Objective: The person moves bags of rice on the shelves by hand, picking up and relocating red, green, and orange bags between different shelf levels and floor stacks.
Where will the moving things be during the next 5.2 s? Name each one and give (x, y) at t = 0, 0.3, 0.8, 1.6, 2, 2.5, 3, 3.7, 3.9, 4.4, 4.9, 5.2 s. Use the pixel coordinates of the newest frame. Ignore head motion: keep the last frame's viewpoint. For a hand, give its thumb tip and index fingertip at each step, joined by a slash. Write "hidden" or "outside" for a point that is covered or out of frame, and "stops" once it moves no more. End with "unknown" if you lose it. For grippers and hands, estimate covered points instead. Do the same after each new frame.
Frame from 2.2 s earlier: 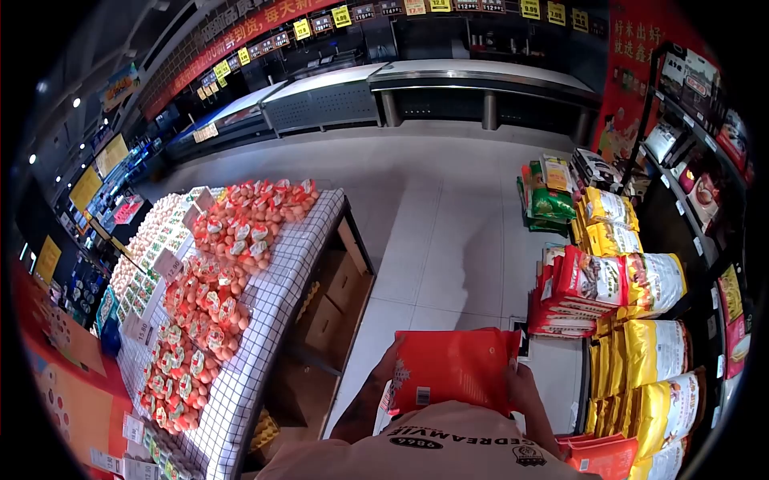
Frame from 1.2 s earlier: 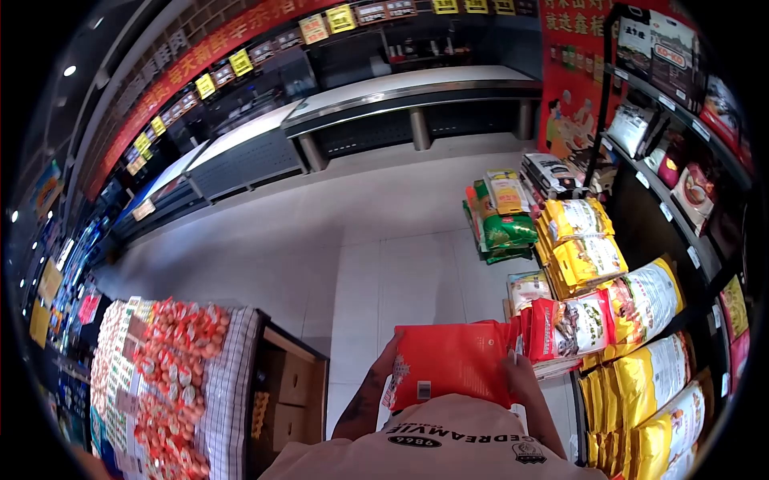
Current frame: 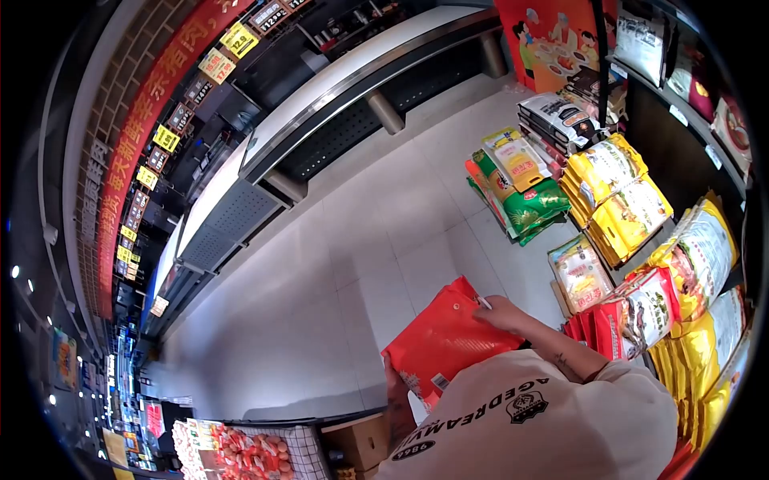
small red rice bag: (449, 340) (460, 301) (486, 232) (490, 185) (496, 158) (501, 144) (504, 164) (521, 176) (520, 175) (522, 157) stops
left hand: (383, 354)/(401, 346) (401, 294)/(420, 290) (432, 189)/(449, 195) (446, 137)/(461, 146) (452, 116)/(463, 121) (466, 91)/(475, 98) (499, 104)/(502, 112) (504, 135)/(503, 136) (493, 130)/(491, 132) (498, 126)/(495, 130) (505, 139)/(504, 141) (478, 132)/(475, 136)
right hand: (477, 313)/(480, 316) (496, 257)/(499, 262) (515, 190)/(519, 199) (513, 137)/(518, 147) (521, 108)/(524, 112) (514, 101)/(513, 104) (518, 133)/(517, 137) (532, 167)/(534, 174) (536, 172)/(540, 179) (558, 155)/(558, 158) (569, 217)/(572, 218) (538, 198)/(535, 202)

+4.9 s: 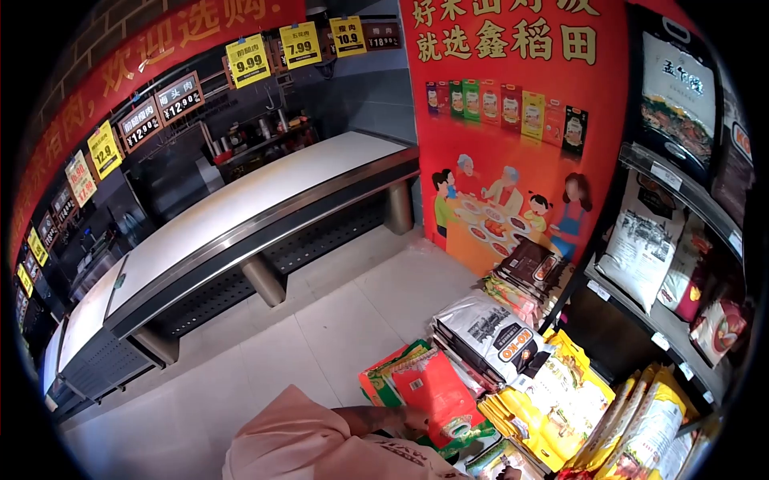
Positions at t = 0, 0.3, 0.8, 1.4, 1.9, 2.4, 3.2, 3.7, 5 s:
left hand: (425, 428)/(423, 425) (385, 417)/(380, 415) (307, 448)/(297, 447) outside outside outside unknown
right hand: (499, 468)/(502, 468) (463, 472)/(459, 476) outside outside outside unknown

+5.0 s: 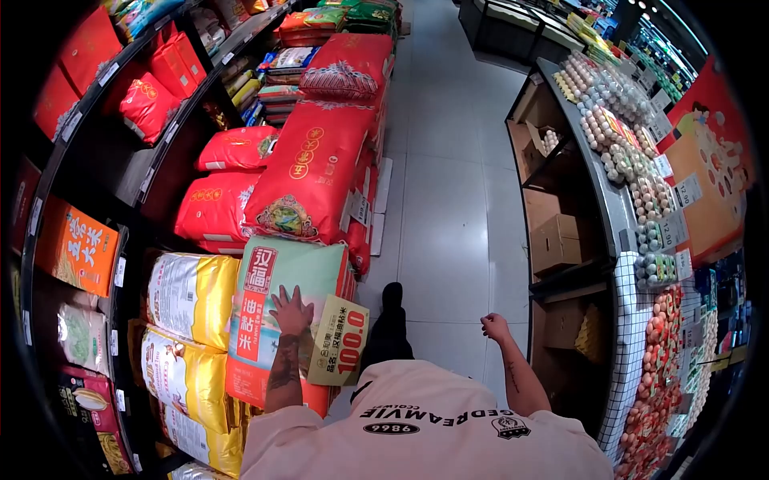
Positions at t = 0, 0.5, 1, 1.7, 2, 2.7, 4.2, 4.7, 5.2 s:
left hand: (311, 307)/(296, 289) (338, 166)/(327, 152) (363, 124)/(351, 113) (376, 53)/(369, 49) (382, 37)/(375, 32) (385, 35)/(379, 38) (387, 5)/(384, 3) outside outside
right hand: (482, 318)/(483, 321) (514, 259)/(514, 265) (501, 220)/(502, 226) (491, 110)/(492, 114) (493, 114)/(494, 118) (463, 69)/(466, 73) (452, 27)/(454, 28) outside (448, 10)/(451, 11)

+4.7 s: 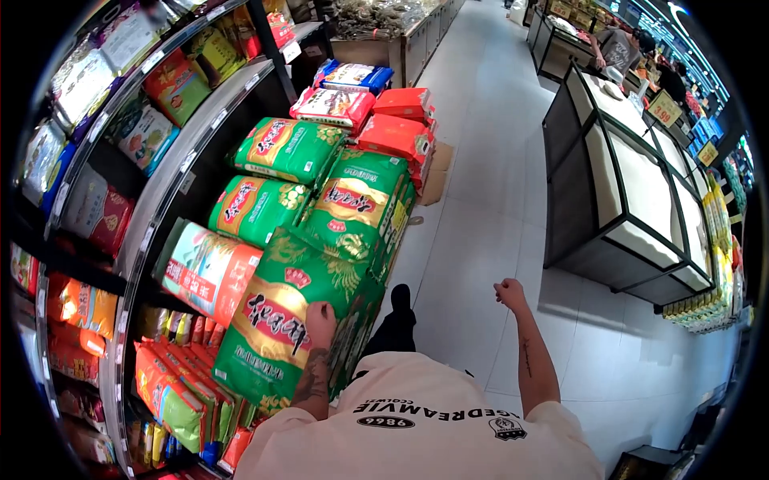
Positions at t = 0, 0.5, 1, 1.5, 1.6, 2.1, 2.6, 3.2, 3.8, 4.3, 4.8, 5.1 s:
left hand: (329, 306)/(327, 306) (380, 217)/(377, 220) (364, 211)/(359, 218) (405, 184)/(401, 192) (401, 182)/(398, 191) (379, 140)/(377, 148) (422, 212)/(427, 219) (472, 203)/(477, 208) (488, 271)/(490, 276) (523, 276)/(525, 274) (494, 346)/(494, 345) (478, 378)/(480, 373)
right hand: (496, 285)/(501, 292) (512, 299)/(520, 308) (505, 202)/(511, 206) (495, 135)/(499, 138) (493, 141)/(497, 145) (477, 134)/(481, 137) (419, 104)/(423, 106) (409, 126)/(413, 125) (413, 162)/(415, 160) (336, 234)/(341, 225) (285, 338)/(291, 332) (265, 363)/(272, 358)

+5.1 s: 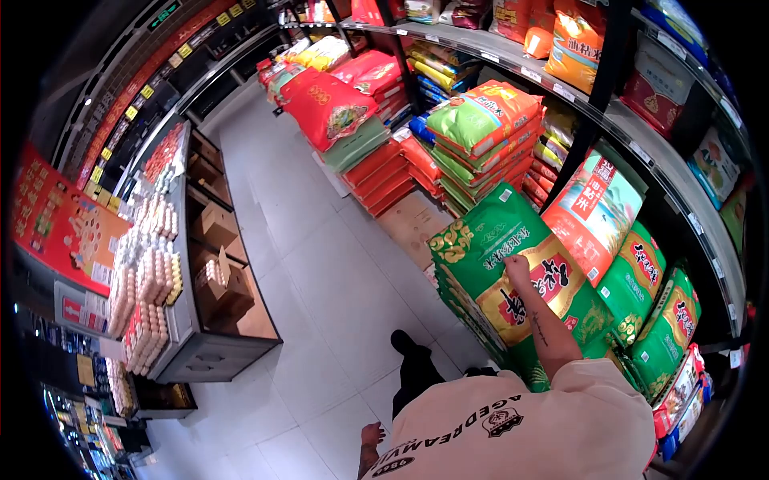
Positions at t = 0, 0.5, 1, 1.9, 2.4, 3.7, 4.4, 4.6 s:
left hand: (380, 421)/(381, 424) (319, 301)/(321, 305) (325, 246)/(325, 251) (387, 114)/(387, 117) (424, 108)/(427, 106) (447, 107)/(452, 94) (428, 111)/(431, 103) (409, 125)/(411, 126)
right hand: (504, 258)/(506, 267) (503, 242)/(502, 249) (459, 174)/(459, 183) (473, 167)/(466, 172) (517, 138)/(511, 146) (483, 98)/(493, 95) (480, 103)/(491, 96) (486, 107)/(500, 106)

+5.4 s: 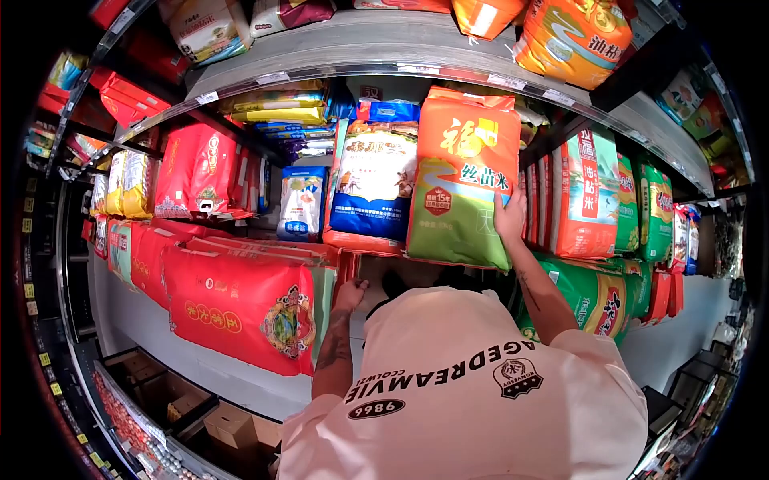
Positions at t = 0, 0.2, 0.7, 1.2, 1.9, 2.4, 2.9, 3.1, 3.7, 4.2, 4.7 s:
left hand: (366, 281)/(362, 282) (373, 288)/(370, 287) (373, 290)/(368, 292) (387, 267)/(381, 268) (379, 264)/(373, 263) (467, 337)/(466, 329) (537, 361)/(546, 353) (555, 365)/(566, 358) (606, 382)/(611, 380) (614, 369)/(614, 365) (640, 353)/(637, 349)
right hand: (498, 194)/(516, 184) (500, 192)/(517, 183) (506, 192)/(523, 183) (532, 213)/(543, 207) (526, 341)/(540, 341) (497, 399)/(499, 400) (495, 457)/(491, 458) (495, 463)/(492, 463) (553, 446)/(550, 444) (580, 426)/(575, 428) (640, 403)/(637, 403)

